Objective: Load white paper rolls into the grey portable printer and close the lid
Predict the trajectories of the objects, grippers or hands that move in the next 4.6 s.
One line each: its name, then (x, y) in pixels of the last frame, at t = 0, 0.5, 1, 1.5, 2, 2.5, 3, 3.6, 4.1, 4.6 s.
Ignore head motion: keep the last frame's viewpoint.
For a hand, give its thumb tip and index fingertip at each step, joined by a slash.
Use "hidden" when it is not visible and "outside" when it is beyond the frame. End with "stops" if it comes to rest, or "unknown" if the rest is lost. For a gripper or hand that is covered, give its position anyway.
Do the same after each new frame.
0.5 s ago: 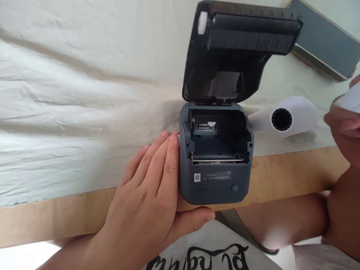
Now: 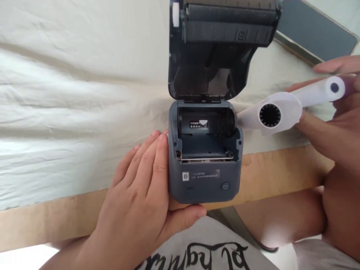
grey portable printer with hinged lid: (205, 149) (206, 150) (204, 153) (201, 157) (198, 154) (204, 151) (206, 150) (202, 151) (203, 151) (207, 153)
white paper roll with wide black core: (267, 116) (266, 117) (295, 120) (226, 120) (209, 133) (212, 145) (214, 153) (215, 178) stops
left hand: (207, 207)/(168, 141) (207, 208)/(169, 142) (207, 210)/(172, 140) (208, 214)/(171, 141) (205, 212)/(169, 140) (196, 197)/(202, 174) (197, 194)/(196, 181) (196, 190)/(194, 157) (196, 187)/(174, 141) (209, 196)/(168, 130)

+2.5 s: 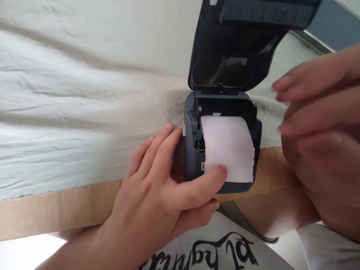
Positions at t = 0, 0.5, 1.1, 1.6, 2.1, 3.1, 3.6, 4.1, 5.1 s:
grey portable printer with hinged lid: (222, 141) (223, 141) (224, 139) (226, 139) (229, 141) (228, 142) (227, 145) (226, 150) (226, 150)
white paper roll with wide black core: (226, 137) (228, 146) (231, 169) (231, 169) (231, 169) (231, 169) (231, 169) (231, 169) (225, 134)
left hand: (210, 188)/(217, 165) (209, 186)/(210, 172) (208, 181)/(211, 147) (208, 179)/(191, 131) (223, 186)/(183, 120) (222, 182)/(187, 120) (223, 192)/(194, 120) (179, 193)/(175, 138) (194, 188)/(172, 236)

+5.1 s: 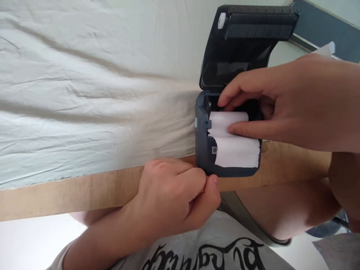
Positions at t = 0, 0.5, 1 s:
white paper roll with wide black core: (231, 126) (270, 117) (328, 104)

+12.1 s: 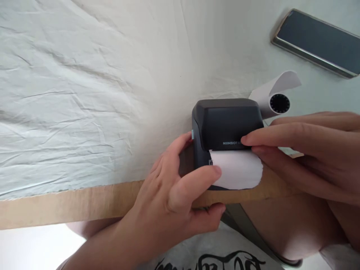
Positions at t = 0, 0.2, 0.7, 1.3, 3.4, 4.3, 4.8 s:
grey portable printer with hinged lid: (228, 143) (226, 143) (225, 145) (223, 144) (220, 143) (224, 142) (217, 141)
left hand: (211, 193)/(212, 171) (218, 192)/(211, 142) (215, 179)/(209, 138) (209, 173)/(214, 142) (223, 180)/(204, 123) (223, 180)/(194, 131) (222, 177)/(204, 123)

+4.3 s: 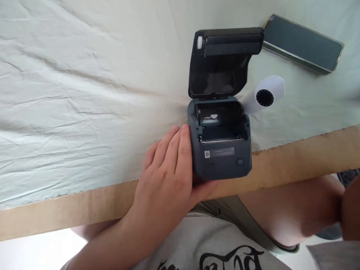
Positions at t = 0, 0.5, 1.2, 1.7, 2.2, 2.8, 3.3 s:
white paper roll with wide black core: (262, 97) (262, 97) (262, 97) (265, 99) (260, 102) (292, 90) hidden
left hand: (220, 172)/(190, 128) (219, 170)/(198, 119) (219, 170)/(196, 120) (217, 169)/(197, 120) (217, 169)/(194, 125) (216, 171)/(198, 121) (217, 172)/(197, 122)

